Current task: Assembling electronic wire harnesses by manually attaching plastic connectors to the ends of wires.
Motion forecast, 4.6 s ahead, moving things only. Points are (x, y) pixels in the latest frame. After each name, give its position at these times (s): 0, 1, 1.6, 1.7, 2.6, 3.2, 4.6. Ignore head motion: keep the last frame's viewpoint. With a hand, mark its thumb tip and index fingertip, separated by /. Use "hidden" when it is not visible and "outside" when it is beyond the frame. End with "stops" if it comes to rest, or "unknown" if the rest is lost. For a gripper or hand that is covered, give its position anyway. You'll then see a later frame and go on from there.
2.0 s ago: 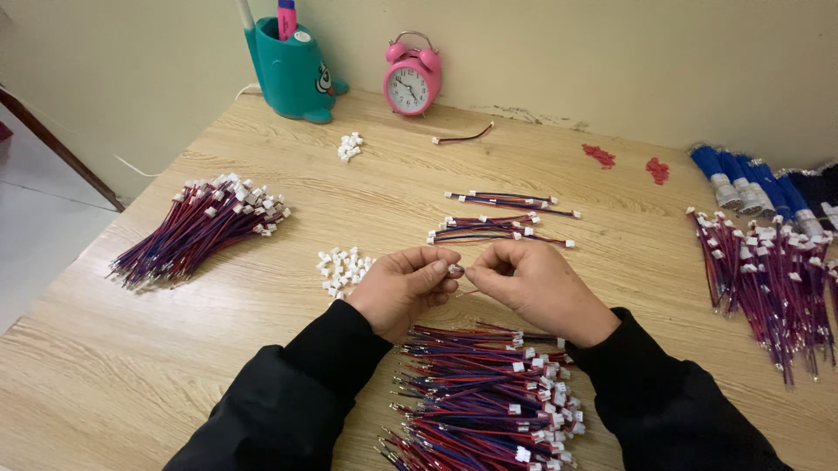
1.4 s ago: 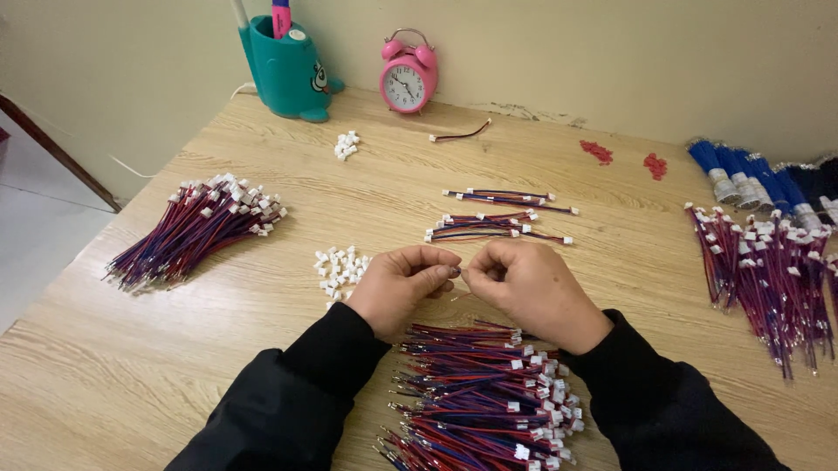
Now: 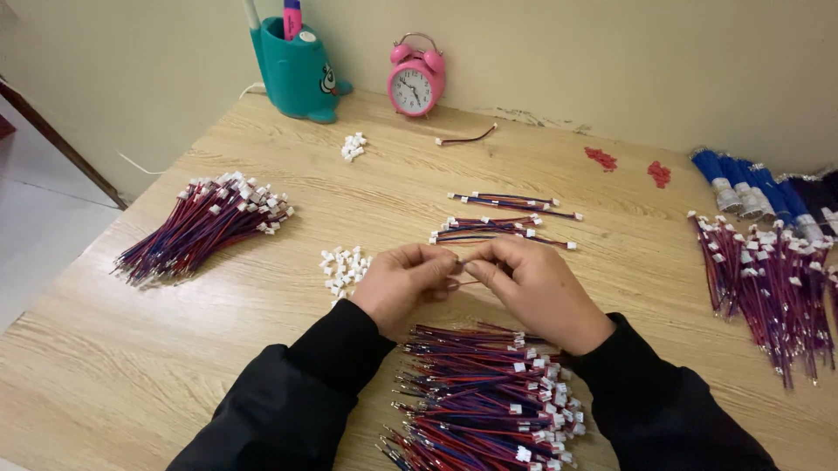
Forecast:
red and blue wire pair: (475, 273) (478, 259) (479, 258) (479, 259) (481, 246) stops
small white plastic connector: (457, 263) (450, 259) (450, 260) (450, 261) (449, 247) stops
red and blue wire pair: hidden hidden hidden hidden hidden (489, 328) (462, 276)
left hand: (458, 260)/(456, 259) (444, 259)/(452, 252) (443, 260)/(450, 253) (444, 261)/(451, 252) (450, 249)/(453, 242) (481, 304)/(489, 284) (450, 276)/(453, 272)
right hand: (473, 262)/(465, 266) (468, 264)/(470, 266) (473, 265)/(473, 268) (474, 265)/(474, 268) (490, 259)/(486, 256) (514, 341)/(517, 332) (463, 275)/(463, 282)

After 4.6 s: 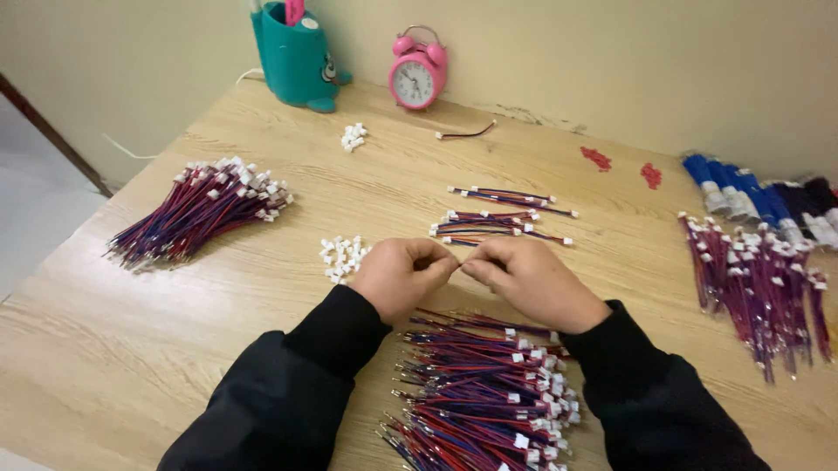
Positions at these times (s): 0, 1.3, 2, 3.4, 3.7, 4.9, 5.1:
red and blue wire pair: (463, 266) (466, 241) (466, 244) (473, 267) (469, 270) stops
small white plastic connector: hidden hidden hidden (336, 243) (367, 221) (443, 257) (443, 257)
left hand: (452, 266)/(453, 262) (447, 238)/(451, 242) (451, 243)/(452, 245) (323, 246)/(330, 243) (364, 220)/(368, 208) (439, 257)/(448, 247) (439, 259)/(447, 248)
right hand: (466, 264)/(465, 271) (478, 249)/(471, 250) (477, 246)/(469, 244) (466, 262)/(470, 272) (466, 264)/(459, 260) (469, 264)/(467, 267) (467, 264)/(468, 268)

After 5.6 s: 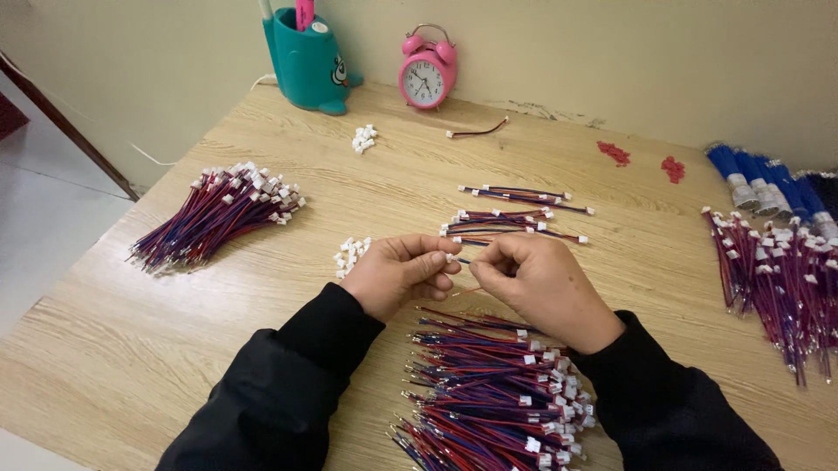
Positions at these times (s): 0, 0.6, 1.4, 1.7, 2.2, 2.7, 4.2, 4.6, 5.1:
red and blue wire pair: (477, 275) (476, 277) (475, 275) (474, 275) (474, 272) (474, 269) (473, 255) stops

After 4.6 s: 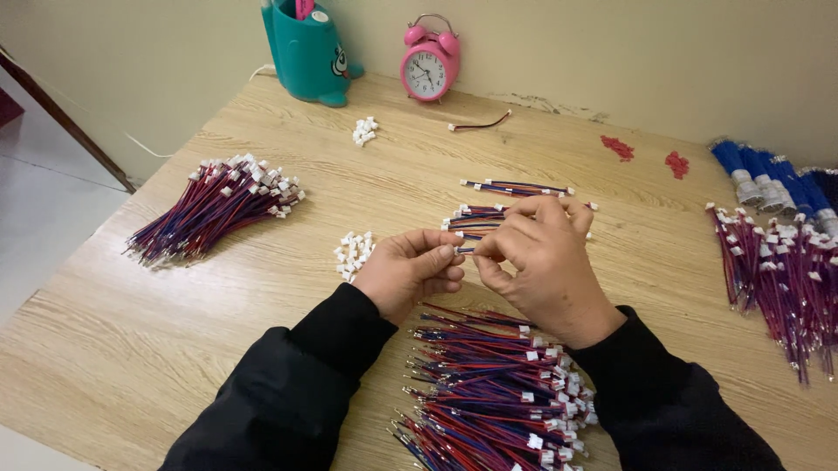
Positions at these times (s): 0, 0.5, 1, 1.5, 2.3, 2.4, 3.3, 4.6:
red and blue wire pair: (477, 251) (477, 251) (478, 252) (492, 230) stops
small white plastic connector: (456, 250) (457, 249) (463, 251) (451, 225) stops
red and blue wire pair: hidden hidden hidden (529, 325) (527, 329) (528, 328) (517, 319) (486, 252)
left hand: (452, 250)/(457, 243) (453, 251)/(458, 242) (458, 253)/(463, 245) (448, 240)/(452, 218) (493, 341)/(489, 331) (492, 343)/(490, 329) (517, 317)/(515, 306) (443, 263)/(448, 264)
right hand: (480, 252)/(484, 260) (479, 249)/(483, 253) (472, 250)/(477, 256) (510, 276)/(510, 269) (575, 335)/(574, 329) (576, 333)/(579, 326) (535, 322)/(534, 265) (486, 221)/(479, 223)

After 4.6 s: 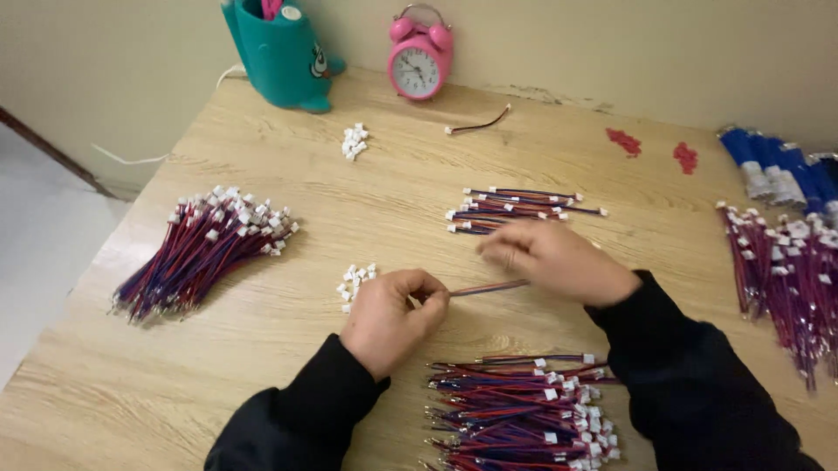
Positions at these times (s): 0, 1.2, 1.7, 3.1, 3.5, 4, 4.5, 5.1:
red and blue wire pair: (487, 288) (457, 273) (458, 270) (448, 278) (458, 284) (455, 296) (460, 296) (464, 292)
left hand: (442, 296)/(447, 295) (442, 273)/(442, 273) (439, 272)/(441, 269) (439, 276)/(440, 271) (335, 254)/(337, 238) (395, 288)/(383, 266) (408, 273)/(403, 267) (443, 293)/(444, 277)
right hand: (485, 252)/(476, 251) (463, 279)/(458, 282) (468, 273)/(461, 280) (452, 278)/(446, 277) (465, 282)/(468, 288) (463, 290)/(459, 288) (467, 289)/(463, 287) (470, 288)/(468, 286)

